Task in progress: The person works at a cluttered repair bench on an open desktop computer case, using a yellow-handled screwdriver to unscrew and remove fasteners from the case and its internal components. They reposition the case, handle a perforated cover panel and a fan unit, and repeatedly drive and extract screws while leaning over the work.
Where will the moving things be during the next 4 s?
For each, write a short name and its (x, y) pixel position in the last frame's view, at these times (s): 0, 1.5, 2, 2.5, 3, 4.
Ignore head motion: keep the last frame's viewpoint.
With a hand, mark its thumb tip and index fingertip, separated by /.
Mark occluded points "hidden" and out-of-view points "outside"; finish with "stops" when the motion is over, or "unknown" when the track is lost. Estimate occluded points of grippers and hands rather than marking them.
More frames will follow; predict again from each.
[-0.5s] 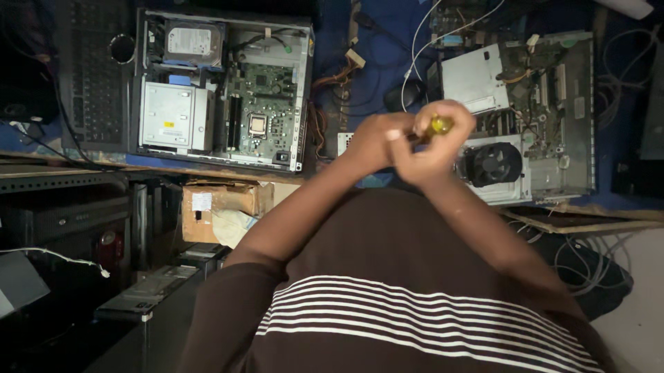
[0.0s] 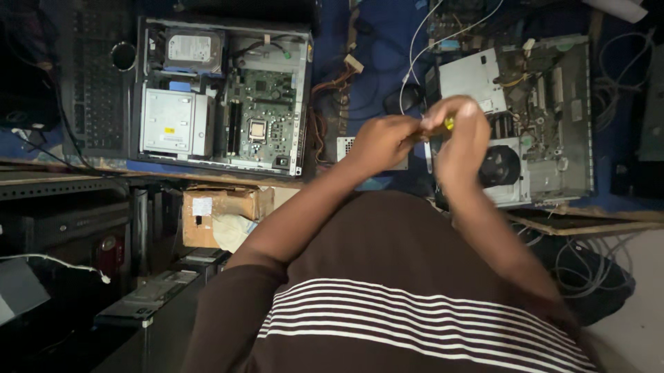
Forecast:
yellow-handled screwdriver: (444, 125) (426, 121) (433, 134) (439, 126) (435, 123) (439, 129)
left hand: (421, 141)/(421, 131) (414, 141)/(412, 130) (412, 151)/(415, 139) (417, 142)/(418, 133) (417, 141)/(422, 128) (389, 148)/(394, 133)
right hand: (456, 103)/(441, 119) (421, 121)/(425, 121) (455, 114)/(429, 132) (464, 127)/(445, 107) (444, 126)/(446, 101) (424, 135)/(431, 116)

